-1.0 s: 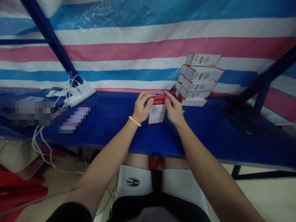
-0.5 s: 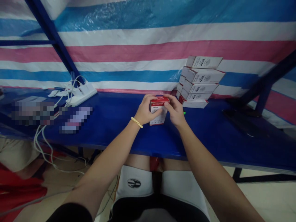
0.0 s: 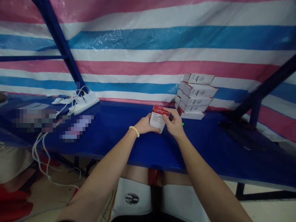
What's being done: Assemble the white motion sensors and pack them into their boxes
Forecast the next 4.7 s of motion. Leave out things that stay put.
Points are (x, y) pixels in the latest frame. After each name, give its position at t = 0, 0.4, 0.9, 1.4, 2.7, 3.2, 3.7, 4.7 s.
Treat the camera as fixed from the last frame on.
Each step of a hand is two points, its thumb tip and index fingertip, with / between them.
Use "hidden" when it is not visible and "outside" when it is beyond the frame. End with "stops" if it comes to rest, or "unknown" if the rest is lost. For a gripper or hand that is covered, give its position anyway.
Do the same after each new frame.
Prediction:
red and white cardboard box: (159, 119) (156, 114) (199, 84) (197, 72) (152, 112) (200, 72) (202, 79) (202, 79)
left hand: (160, 131)/(156, 112) (156, 118)/(151, 110) (142, 105)/(143, 107) (146, 109)/(145, 108) (147, 119)/(150, 105) (145, 109)/(136, 101) (142, 112)/(140, 107) (147, 112)/(148, 123)
right hand: (163, 115)/(162, 108) (163, 116)/(166, 105) (206, 86)/(216, 89) (204, 70)/(211, 71) (155, 119)/(160, 109) (211, 76)/(215, 78) (211, 78)/(220, 76) (180, 103)/(179, 98)

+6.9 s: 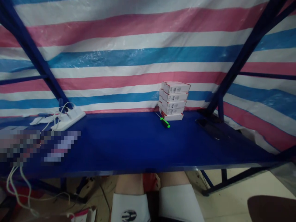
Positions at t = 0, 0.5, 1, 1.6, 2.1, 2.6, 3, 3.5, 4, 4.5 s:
red and white cardboard box: (176, 87) (176, 87) (176, 87) (173, 88) (147, 113) (142, 119) (142, 121) stops

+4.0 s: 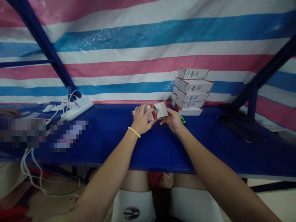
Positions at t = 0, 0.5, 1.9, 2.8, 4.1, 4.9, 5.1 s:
red and white cardboard box: (149, 112) (150, 114) (148, 112) (144, 116) (139, 117) (141, 117) (136, 117)
left hand: (156, 120)/(154, 110) (158, 121)/(158, 108) (153, 122)/(147, 100) (154, 124)/(155, 107) (148, 124)/(151, 109) (150, 126)/(155, 111) (147, 123)/(150, 110)
right hand: (165, 108)/(160, 110) (163, 111)/(162, 107) (155, 117)/(155, 110) (157, 120)/(154, 120) (155, 119)/(159, 111) (160, 120)/(159, 117) (164, 118)/(163, 117)

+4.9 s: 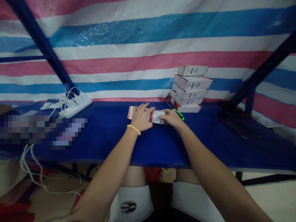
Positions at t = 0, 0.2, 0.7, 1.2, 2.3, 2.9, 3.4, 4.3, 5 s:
red and white cardboard box: (141, 114) (136, 114) (121, 111) stops
white motion sensor: (159, 117) (159, 116) (159, 115) (159, 122) (152, 108) (177, 102) (165, 104) (151, 110) (146, 111)
clear plastic bag: (159, 117) (159, 116) (158, 117) (159, 121) (148, 106) (147, 111) (140, 102) stops
left hand: (149, 123)/(155, 108) (146, 120)/(150, 107) (145, 111)/(147, 105) (160, 120)/(159, 114) (147, 106)/(145, 103) (140, 106)/(139, 109) (146, 106)/(142, 104) (155, 117)/(150, 104) (143, 118)/(146, 104)
right hand: (160, 117)/(158, 114) (163, 115)/(162, 114) (165, 112)/(165, 106) (163, 108)/(165, 105) (158, 108)/(158, 112) (188, 101)/(181, 103) (174, 102)/(169, 104) (150, 125)/(151, 118) (170, 104)/(170, 106)

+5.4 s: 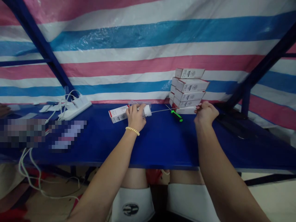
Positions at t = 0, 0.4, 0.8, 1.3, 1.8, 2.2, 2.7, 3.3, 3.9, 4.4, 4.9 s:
white motion sensor: (146, 111) (144, 111) (148, 114) (150, 113) (157, 111) (157, 113) (156, 112) (157, 111) (156, 110) (153, 112) (157, 115)
left hand: (142, 118)/(146, 105) (141, 118)/(143, 105) (148, 119)/(147, 109) (152, 119)/(148, 108) (158, 119)/(152, 108) (160, 120)/(152, 109) (158, 120)/(151, 115) (158, 117)/(151, 111) (156, 114)/(151, 109) (156, 112)/(154, 111) (157, 115)/(146, 105)
right hand: (203, 100)/(202, 103) (198, 100)/(200, 103) (187, 102)/(191, 104) (156, 113)/(162, 111) (157, 111)/(164, 104) (159, 108)/(160, 105) (155, 113)/(157, 106) (156, 113)/(163, 103) (157, 113)/(162, 102) (153, 122)/(153, 104) (158, 111)/(157, 115)

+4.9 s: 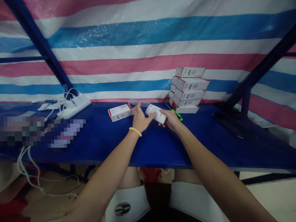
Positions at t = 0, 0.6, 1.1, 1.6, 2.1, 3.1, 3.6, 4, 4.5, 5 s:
white motion sensor: (156, 114) (151, 116) (147, 115) (149, 118) (149, 118) (142, 119) stops
green and black screwdriver: (177, 115) (176, 114) (177, 108) (179, 112) (179, 112) (171, 112) (168, 114) stops
left hand: (156, 114)/(146, 103) (154, 124)/(153, 110) (152, 120)/(147, 108) (152, 124)/(151, 111) (152, 125)/(151, 112) (148, 124)/(145, 114) (146, 124)/(143, 114) (145, 124)/(143, 114) stops
right hand: (158, 110)/(157, 114) (172, 109)/(177, 109) (182, 105)/(181, 107) (186, 103)/(188, 107) (186, 104)/(186, 107) (176, 106)/(178, 107) (173, 106)/(178, 110) (174, 107)/(172, 110) (173, 108)/(175, 108) (176, 105)/(174, 110)

